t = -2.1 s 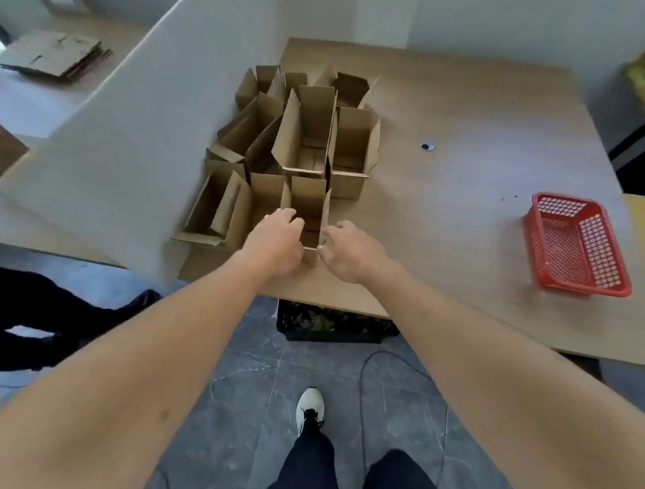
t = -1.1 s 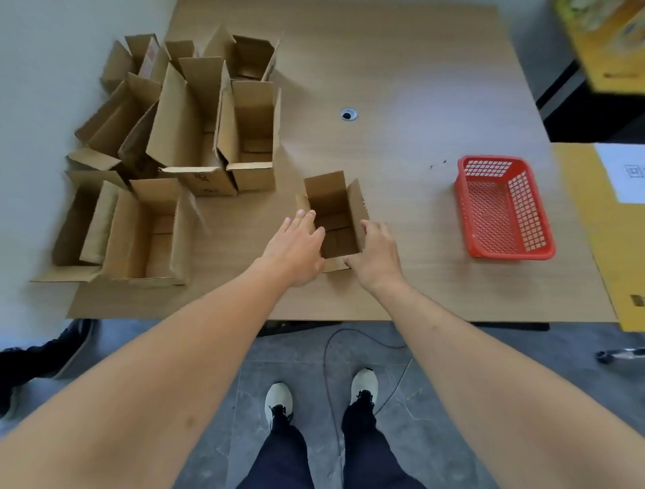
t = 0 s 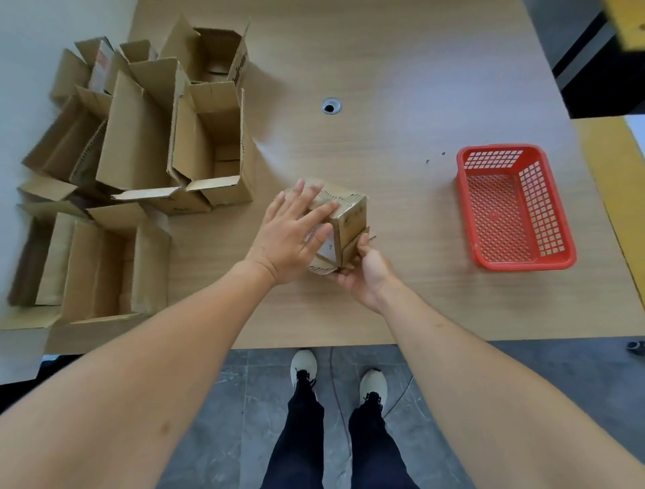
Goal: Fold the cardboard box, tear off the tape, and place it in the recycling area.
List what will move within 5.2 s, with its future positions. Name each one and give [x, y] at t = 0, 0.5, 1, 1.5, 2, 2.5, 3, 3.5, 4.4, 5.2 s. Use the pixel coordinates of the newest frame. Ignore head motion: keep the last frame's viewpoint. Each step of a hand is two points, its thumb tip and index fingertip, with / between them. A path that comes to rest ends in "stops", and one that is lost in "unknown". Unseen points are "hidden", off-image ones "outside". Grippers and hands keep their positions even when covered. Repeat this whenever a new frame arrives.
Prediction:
small cardboard box: [337, 228] [345, 234] [348, 237] [346, 231] [340, 228] [345, 228] [345, 229] [345, 231] [349, 230] [349, 221]
left hand: [327, 222]/[333, 200] [352, 253]/[364, 229] [371, 240]/[369, 229] [366, 240]/[372, 230] [366, 237]/[370, 227] [364, 242]/[366, 226] [364, 242]/[366, 227] [363, 237]/[365, 228] [362, 232]/[338, 205] [347, 232]/[340, 212]
right hand: [365, 237]/[336, 238] [395, 255]/[383, 237] [380, 250]/[385, 242] [397, 231]/[388, 231] [374, 231]/[377, 232] [387, 218]/[388, 197] [378, 221]/[371, 212] [377, 215]/[374, 220] [374, 201]/[370, 201] [390, 207]/[388, 202]

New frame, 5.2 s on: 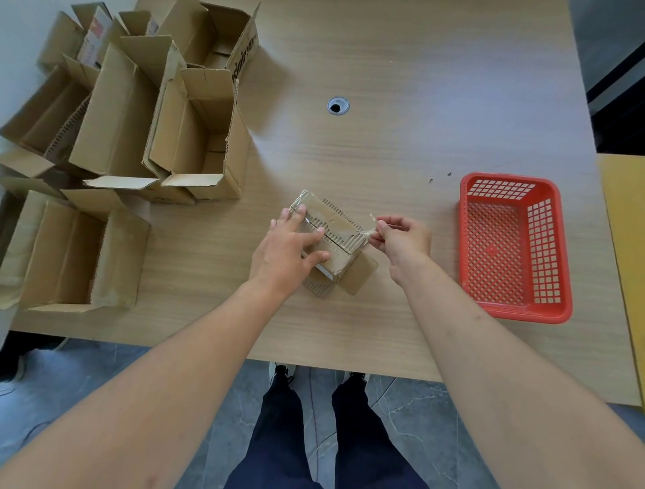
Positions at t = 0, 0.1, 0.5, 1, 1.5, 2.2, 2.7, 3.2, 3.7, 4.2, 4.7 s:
small cardboard box: [331, 240] [330, 241] [326, 238] [327, 236] [364, 239] [415, 241] [417, 241] [415, 241] [415, 241] [415, 239] [412, 233]
scrap of clear tape: [370, 228] [371, 229] [358, 236] [370, 248] [424, 228] [480, 256] [480, 254] [480, 250] [476, 252] [485, 256] [485, 256]
left hand: [326, 252]/[322, 228] [326, 252]/[322, 227] [351, 257]/[324, 226] [341, 262]/[331, 209] [385, 265]/[373, 211] [431, 268]/[427, 214] [433, 268]/[429, 214] [431, 268]/[428, 214] [430, 269]/[430, 215] [430, 268]/[430, 215] [423, 264]/[425, 232]
right hand: [379, 228]/[376, 224] [382, 227]/[379, 221] [365, 238]/[358, 234] [372, 250]/[375, 242] [428, 228]/[426, 221] [484, 255]/[486, 254] [490, 251]/[492, 250] [496, 258]/[488, 250] [476, 251]/[482, 259] [494, 255]/[511, 265] [452, 224]/[440, 203]

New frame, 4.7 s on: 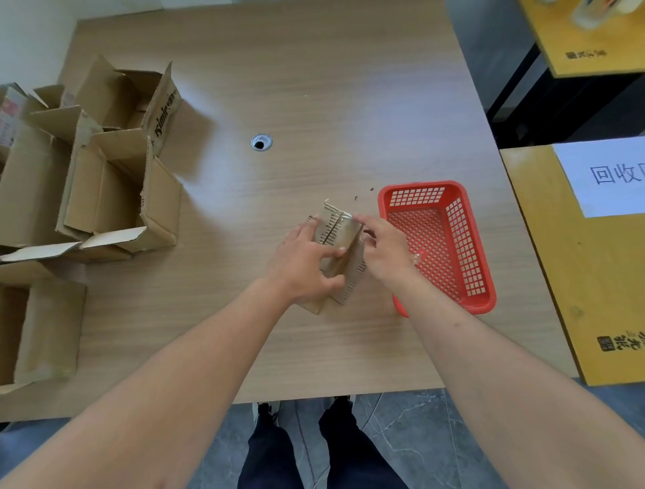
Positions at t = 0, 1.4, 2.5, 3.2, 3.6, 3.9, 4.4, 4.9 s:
small cardboard box: [333, 252] [275, 259] [277, 261] [276, 261] [276, 260] [276, 258] [274, 256] [276, 252]
scrap of clear tape: hidden hidden hidden [313, 248] [308, 245] [307, 246] [307, 243] [319, 232]
left hand: [343, 280]/[344, 249] [295, 261]/[304, 241] [299, 263]/[305, 242] [302, 265]/[303, 243] [302, 265]/[304, 240] [303, 266]/[304, 241] [302, 264]/[302, 243] [305, 266]/[304, 250]
right hand: [369, 237]/[356, 219] [323, 274]/[317, 275] [312, 264]/[308, 259] [326, 242]/[322, 244] [315, 249]/[313, 237] [312, 252]/[310, 249] [310, 244]/[310, 239] [320, 230]/[324, 232]

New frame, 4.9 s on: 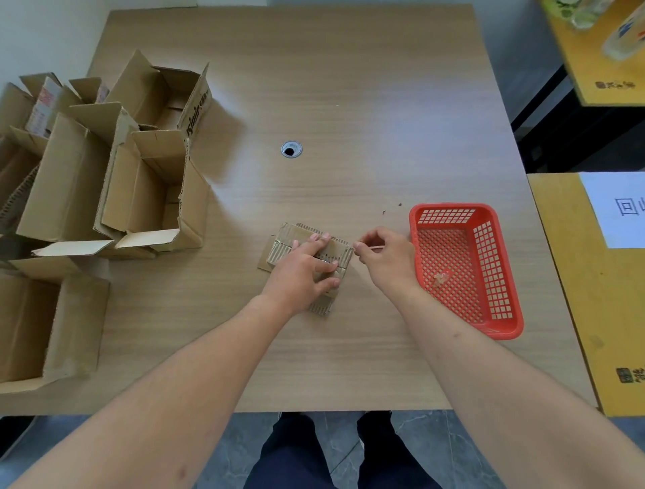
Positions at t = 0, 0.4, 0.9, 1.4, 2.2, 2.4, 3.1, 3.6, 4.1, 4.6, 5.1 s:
small cardboard box: [309, 264] [309, 263] [309, 264] [348, 272] [359, 277] stops
scrap of clear tape: [354, 247] [350, 245] [368, 244] [437, 259] [435, 286] [441, 289] [441, 290] [434, 292] [435, 281] [428, 274] [430, 275]
left hand: [338, 280]/[337, 263] [337, 280]/[336, 262] [338, 280]/[337, 264] [379, 290]/[377, 272] [389, 291]/[385, 271] stops
right hand: [355, 245]/[360, 248] [359, 250]/[346, 244] [367, 253]/[372, 240] [437, 255]/[441, 257] [438, 285]/[435, 284] [443, 285]/[442, 284] [437, 290]/[447, 291] [440, 291]/[435, 289] [438, 277]/[439, 273] [429, 271]/[434, 262] [439, 272]/[438, 269]

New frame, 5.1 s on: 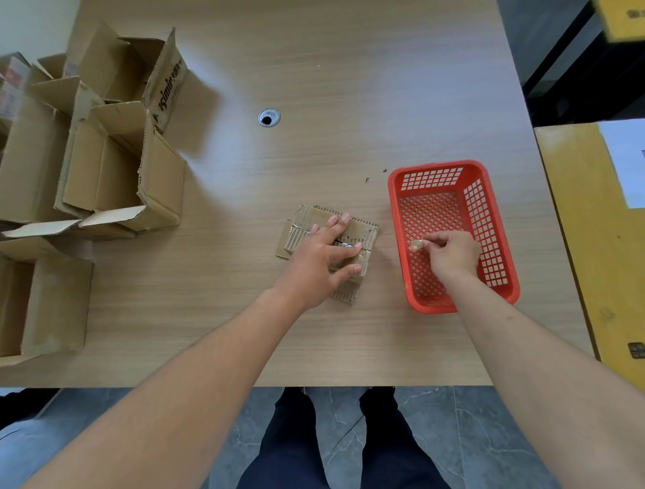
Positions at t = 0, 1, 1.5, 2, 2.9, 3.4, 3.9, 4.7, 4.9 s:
small cardboard box: [331, 249] [330, 248] [329, 248] [330, 249] [335, 251] [325, 239] [302, 239] [300, 231] [298, 220]
scrap of clear tape: [415, 245] [418, 253] [427, 251] [421, 242] hidden hidden [420, 249] stops
left hand: [358, 265]/[358, 242] [356, 265]/[357, 241] [356, 266]/[358, 242] [357, 265]/[358, 243] [358, 276]/[363, 253] [337, 262]/[326, 219] [312, 253]/[296, 214] [316, 261]/[298, 207] [312, 248]/[298, 199]
right hand: [425, 241]/[425, 239] [417, 253]/[418, 247] [427, 249]/[435, 254] [419, 247]/[427, 246] [384, 233]/[376, 224] [366, 239]/[369, 230] [324, 261]/[327, 256] [325, 257]/[337, 235] [324, 242]/[333, 227]

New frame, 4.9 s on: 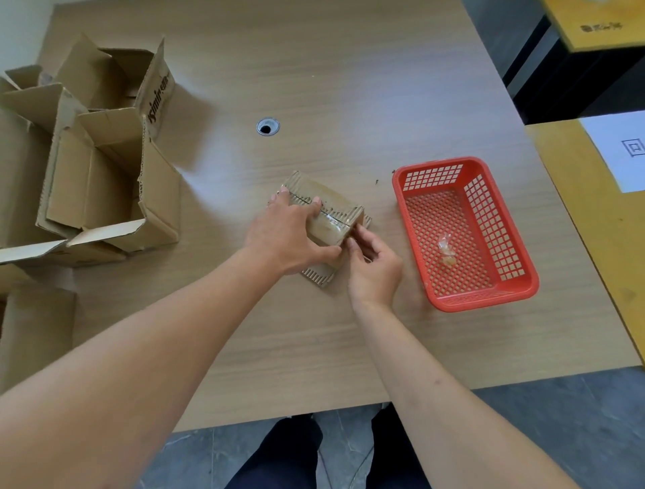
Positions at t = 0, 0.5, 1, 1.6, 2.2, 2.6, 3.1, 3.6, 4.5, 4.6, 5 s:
small cardboard box: [321, 222] [315, 214] [315, 214] [316, 212] [318, 210] [319, 213] [314, 214] [312, 214] [332, 222] [334, 223] [344, 225]
left hand: [343, 248]/[319, 200] [332, 229]/[312, 185] [330, 230]/[311, 184] [332, 228]/[311, 183] [334, 229]/[313, 185] [332, 240]/[318, 185] [329, 248]/[320, 190] [325, 250]/[319, 193] [320, 239]/[299, 209] [317, 241]/[297, 206] [323, 232]/[311, 195]
right hand: [349, 244]/[356, 228] [352, 216]/[355, 206] [352, 224]/[351, 214] [355, 214]/[350, 205] [344, 223]/[342, 226] [354, 225]/[354, 227] [344, 217]/[347, 218] [336, 214]/[350, 203] [324, 216]/[330, 215] [322, 215]/[327, 211] [357, 191]/[367, 187]

